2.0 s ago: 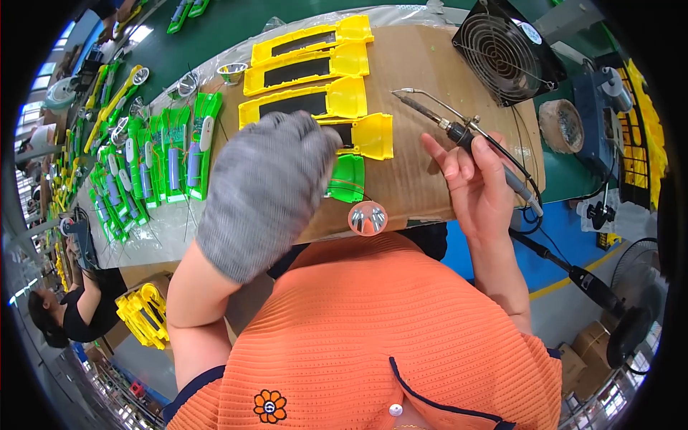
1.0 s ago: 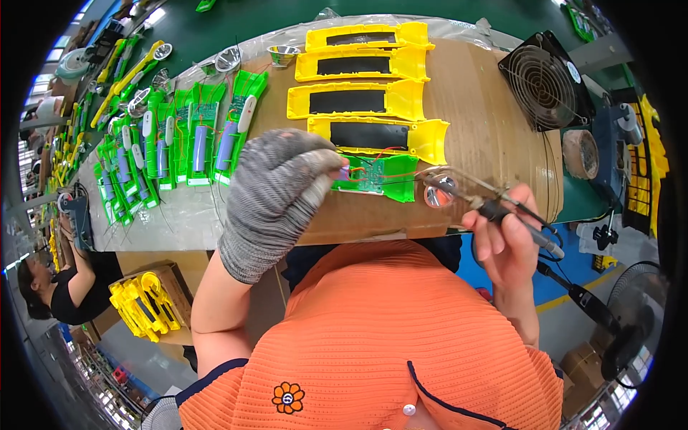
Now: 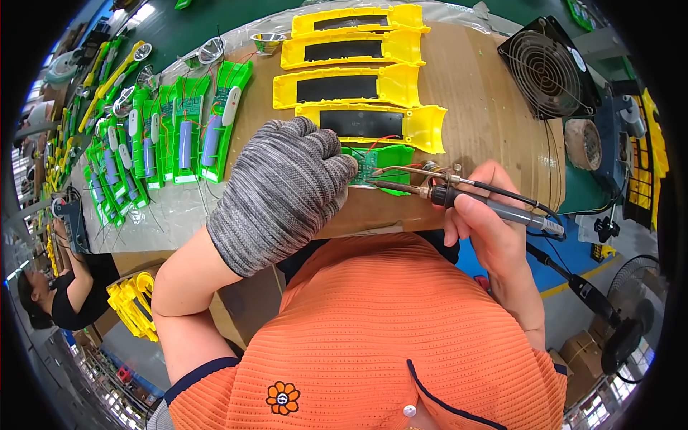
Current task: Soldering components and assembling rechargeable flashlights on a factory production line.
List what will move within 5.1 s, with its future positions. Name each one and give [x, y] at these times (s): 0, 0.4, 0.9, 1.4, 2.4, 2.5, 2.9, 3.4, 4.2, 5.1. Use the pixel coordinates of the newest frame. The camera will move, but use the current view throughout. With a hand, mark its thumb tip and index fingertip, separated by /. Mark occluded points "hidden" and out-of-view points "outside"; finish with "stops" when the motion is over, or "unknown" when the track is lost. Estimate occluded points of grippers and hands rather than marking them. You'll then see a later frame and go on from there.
soldering iron: [443, 196] [442, 192] [495, 150] [511, 146] [516, 156] [517, 156] [521, 153] [526, 164] [459, 179] [437, 181]
green flashlight housing with battery and reflector: [359, 168] [361, 166] [361, 168] [348, 169] [212, 14] stops
yellow flashlight cover with black panel: [369, 125] [369, 125] [369, 125] [380, 137] outside stops
green flashlight housing with battery and reflector: hidden hidden hidden hidden outside outside outside [340, 157] [352, 163] [356, 167]
left hand: [332, 185]/[344, 167] [335, 186]/[343, 172] [333, 186]/[341, 172] [323, 141]/[347, 110] [175, 18]/[164, 12] [165, 21]/[164, 19] [144, 35]/[143, 5] [272, 177]/[292, 119] [344, 174]/[347, 162] [343, 178]/[343, 162]
right hand: [459, 198]/[471, 193] [459, 195]/[467, 192] [515, 150]/[514, 159] [527, 153]/[526, 158] [532, 158]/[530, 166] [534, 158]/[531, 164] [533, 156]/[534, 167] [542, 169]/[539, 174] [477, 177]/[485, 174] [455, 183]/[466, 177]

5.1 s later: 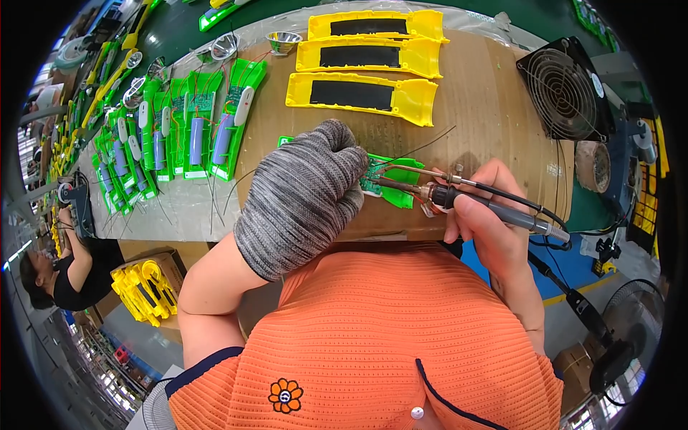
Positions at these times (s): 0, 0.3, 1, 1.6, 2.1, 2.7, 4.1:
soldering iron: [444, 196] [442, 195] [522, 181] [527, 173] [477, 126] [477, 167] [466, 167]
yellow flashlight cover with black panel: [360, 96] [360, 96] [360, 96] [360, 96] [367, 96] [430, 153] hidden
left hand: [352, 186]/[353, 171] [353, 185]/[357, 170] [351, 186]/[354, 170] [417, 142]/[419, 123] [317, 116]/[322, 104] [374, 137]/[378, 130] unknown
right hand: [461, 200]/[473, 194] [460, 199]/[472, 194] [539, 184]/[536, 185] [545, 181]/[542, 181] [500, 131]/[499, 133] [497, 168]/[502, 162] [482, 166]/[491, 164]

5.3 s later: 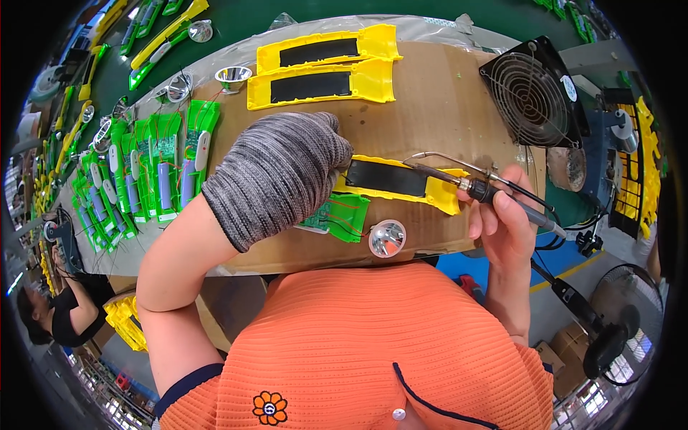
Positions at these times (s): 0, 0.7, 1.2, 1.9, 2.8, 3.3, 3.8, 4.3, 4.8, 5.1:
soldering iron: [482, 191] [478, 196] [476, 194] [479, 197] [456, 193] [464, 190] [474, 188] [450, 147] [458, 234] [455, 226]
yellow flashlight cover with black panel: [396, 180] [394, 180] [392, 180] [383, 177] [386, 178] [390, 179] [390, 181] [361, 154] [338, 154] [338, 154]
left hand: [335, 169]/[337, 161] [332, 212]/[336, 200] [334, 202]/[340, 193] [369, 191]/[362, 183] [370, 189]/[363, 183] [375, 189]/[368, 183] [374, 191]/[367, 184] [349, 164]/[340, 157] [270, 234]/[250, 236] [265, 206]/[269, 188]
right hand: [498, 192]/[499, 186] [495, 201]/[496, 193] [493, 198]/[489, 194] [498, 198]/[506, 192] [470, 197]/[480, 190] [479, 194]/[489, 187] [496, 192]/[492, 196] [476, 155]/[471, 159] [477, 239]/[474, 233] [469, 236]/[474, 226]

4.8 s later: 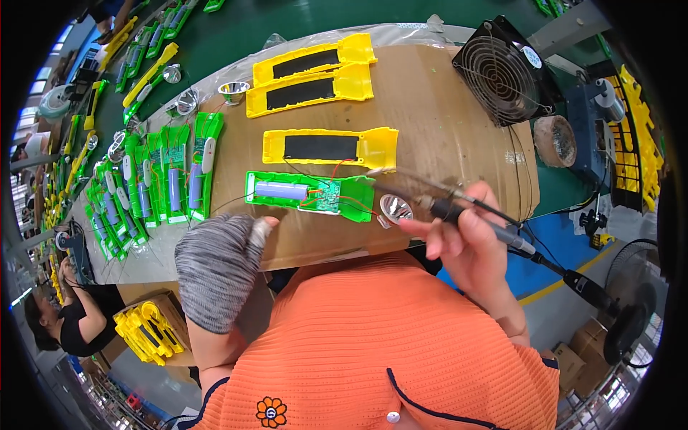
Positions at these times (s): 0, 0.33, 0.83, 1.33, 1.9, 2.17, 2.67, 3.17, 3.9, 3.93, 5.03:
soldering iron: [447, 211] [445, 205] [424, 219] [408, 221] [410, 225] [453, 194] [475, 180] [480, 184] stops
green flashlight housing with battery and reflector: [310, 193] [321, 192] [330, 194] [332, 195] [332, 195] [331, 197] [317, 193] [208, 33] [175, 61] stops
yellow flashlight cover with black panel: [329, 147] [329, 147] [329, 147] [329, 147] [329, 147] [329, 147] [335, 152] [202, 19] [174, 32] stops
green flashlight housing with battery and reflector: hidden hidden hidden hidden hidden hidden hidden [123, 37] [123, 37] [123, 37] [220, 92]
left hand: [272, 225]/[254, 229] [266, 197]/[268, 177] [309, 208]/[318, 198] [308, 207]/[317, 196] [308, 208]/[314, 198] [310, 212]/[313, 201] [298, 181]/[311, 139] [202, 64]/[205, 18] [331, 116]/[319, 50] [290, 72]/[282, 20] [189, 149]/[183, 106]
right hand: [466, 212]/[463, 208] [458, 212]/[464, 203] [441, 222]/[448, 213] [424, 226]/[435, 218] [426, 228]/[437, 220] [464, 198]/[469, 195] [487, 186]/[490, 188] [493, 186]/[495, 193] stops

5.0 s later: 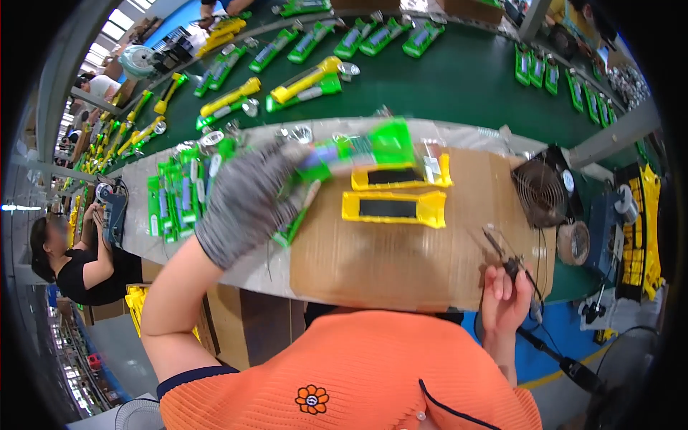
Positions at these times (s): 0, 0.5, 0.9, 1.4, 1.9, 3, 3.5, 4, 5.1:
soldering iron: [512, 268] [490, 294] [464, 275] [450, 273] [448, 272] [511, 253] [489, 230] [487, 248] [464, 250]
green flashlight housing with battery and reflector: [349, 153] [386, 258] [392, 256] stops
yellow flashlight cover with black panel: [393, 207] [393, 207] [393, 207] [393, 207] [393, 207] [393, 207] [407, 203] [427, 230] [438, 239]
left hand: [297, 184]/[308, 147] [372, 271]/[386, 258] [383, 265]/[390, 255] [377, 268]/[384, 257] [377, 270]/[385, 259] [413, 237]/[415, 227] [384, 222]/[390, 216] [387, 227]/[385, 222] [400, 229]/[403, 221]
right hand: [522, 270]/[521, 275] [501, 296]/[503, 285] [479, 272]/[482, 266] [464, 273]/[470, 268] [461, 274]/[469, 269] [525, 256]/[525, 256] [504, 233]/[503, 232] [496, 251]/[500, 246] [476, 249]/[483, 249]

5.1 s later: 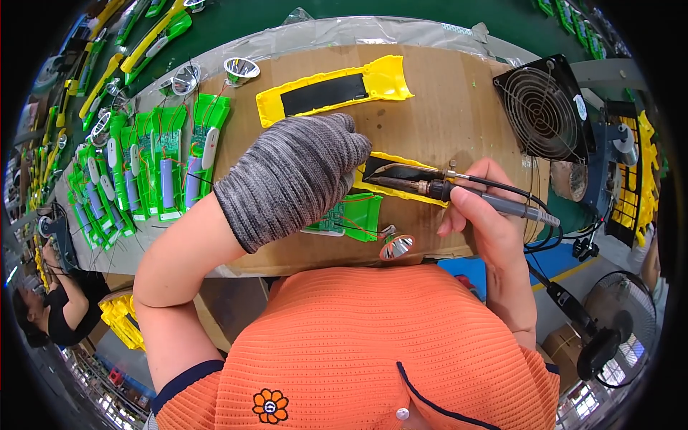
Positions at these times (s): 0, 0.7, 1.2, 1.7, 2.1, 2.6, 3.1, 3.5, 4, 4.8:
soldering iron: [440, 190] [463, 188] [483, 201] [476, 195] [493, 208] [488, 204] [476, 201] [476, 203] [498, 202] [481, 190]
yellow flashlight cover with black panel: [401, 177] [405, 180] [406, 178] [403, 175] [401, 175] [403, 172] [402, 171] [405, 173] [411, 176] [373, 158]
left hand: [346, 168]/[348, 157] [345, 170]/[347, 157] [340, 166]/[343, 155] [350, 206]/[359, 193] [389, 190]/[391, 180] [395, 183]/[386, 175] [395, 181]/[386, 173] [396, 183]/[387, 175] [403, 186]/[394, 178] [366, 173]/[357, 165]
right hand: [457, 190]/[465, 189] [479, 189]/[484, 186] [503, 204]/[501, 198] [490, 201]/[490, 201] [516, 210]/[515, 203] [503, 209]/[512, 204] [489, 208]/[500, 203] [488, 211]/[499, 206] [517, 206]/[513, 211] [502, 196]/[499, 204]

